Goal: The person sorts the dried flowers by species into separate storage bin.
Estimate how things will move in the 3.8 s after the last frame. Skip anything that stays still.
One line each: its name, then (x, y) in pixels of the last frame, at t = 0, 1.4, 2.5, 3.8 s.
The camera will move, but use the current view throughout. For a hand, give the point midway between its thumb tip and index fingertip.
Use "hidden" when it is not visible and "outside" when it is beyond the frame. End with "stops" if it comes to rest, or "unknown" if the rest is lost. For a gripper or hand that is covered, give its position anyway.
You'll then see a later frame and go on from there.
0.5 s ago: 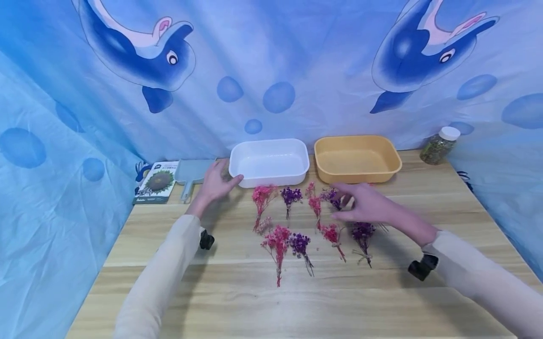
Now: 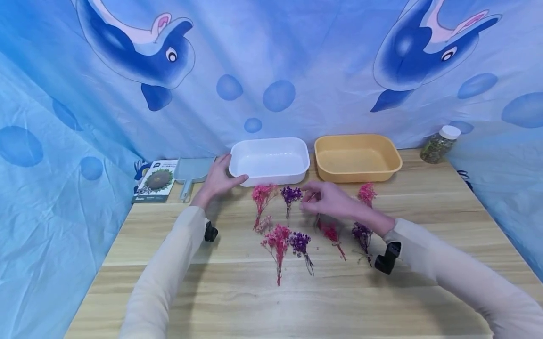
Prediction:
right hand: (295, 199) (256, 198) (255, 204) (257, 202)

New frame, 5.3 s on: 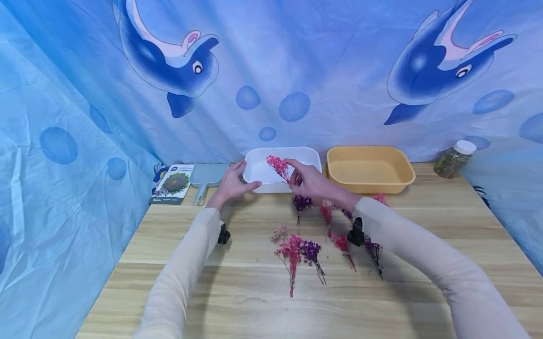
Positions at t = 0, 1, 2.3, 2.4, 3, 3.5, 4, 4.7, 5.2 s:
pink dried flower bunch: (280, 169) (274, 162) (270, 172) (270, 177) stops
right hand: (281, 174) (279, 162) (275, 169) (275, 169) (301, 168) (327, 198) (325, 209) stops

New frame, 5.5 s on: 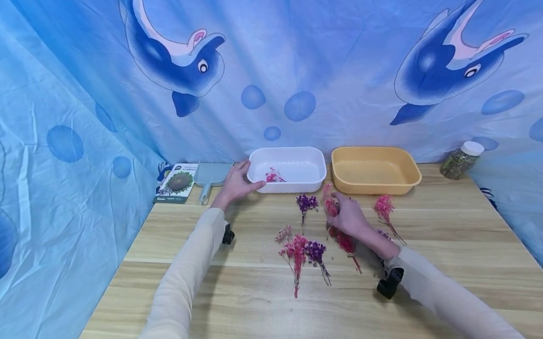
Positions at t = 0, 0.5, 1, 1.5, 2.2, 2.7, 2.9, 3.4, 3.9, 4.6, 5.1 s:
slender pink dried flower bunch: (331, 205) (332, 199) (330, 191) (321, 182) (306, 171) (297, 163) (291, 161) (286, 163) (284, 167) (282, 176) (282, 176)
right hand: (328, 207) (329, 202) (327, 192) (317, 184) (304, 173) (294, 164) (289, 162) (286, 164) (283, 168) (286, 168) (303, 157)

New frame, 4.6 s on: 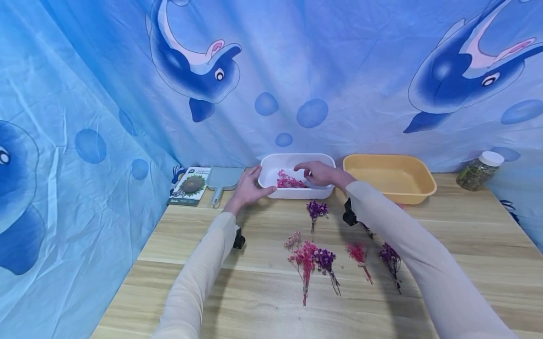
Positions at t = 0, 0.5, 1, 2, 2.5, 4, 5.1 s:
pink dried flower bunch: (398, 217) (398, 217) (398, 217) (398, 217) (398, 217) (399, 218) (387, 201)
right hand: (297, 174) (315, 163) (350, 172) (411, 214) (402, 222) (397, 221) (387, 205)

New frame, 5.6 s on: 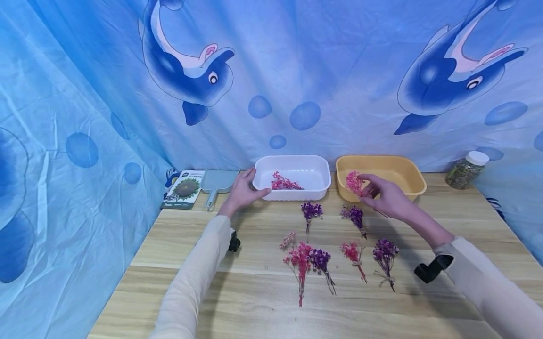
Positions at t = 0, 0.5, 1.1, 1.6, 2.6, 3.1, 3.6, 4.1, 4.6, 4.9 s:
pink dried flower bunch: (357, 186) (331, 173) (313, 165) (302, 163) (292, 167) (295, 180) stops
right hand: (357, 189) (329, 174) (312, 166) (300, 163) (291, 169) (295, 164) (307, 196) (305, 245) (299, 261) (298, 262)

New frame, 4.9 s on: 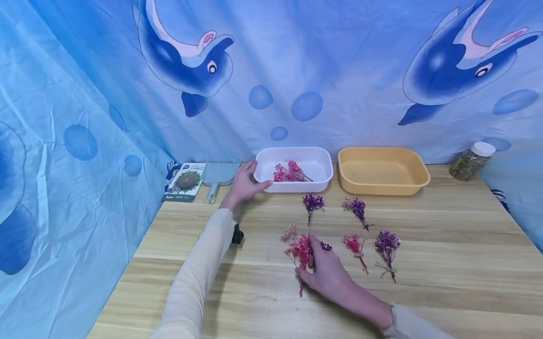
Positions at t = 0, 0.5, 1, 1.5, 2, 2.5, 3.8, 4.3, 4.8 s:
large pink dried flower bunch: (301, 251) (300, 252) (303, 252) (308, 245) (314, 231) (324, 196) (313, 157) (307, 158) (302, 166)
right hand: (299, 255) (295, 256) (300, 255) (303, 249) (310, 235) (321, 196) (309, 157) (304, 159) (301, 162)

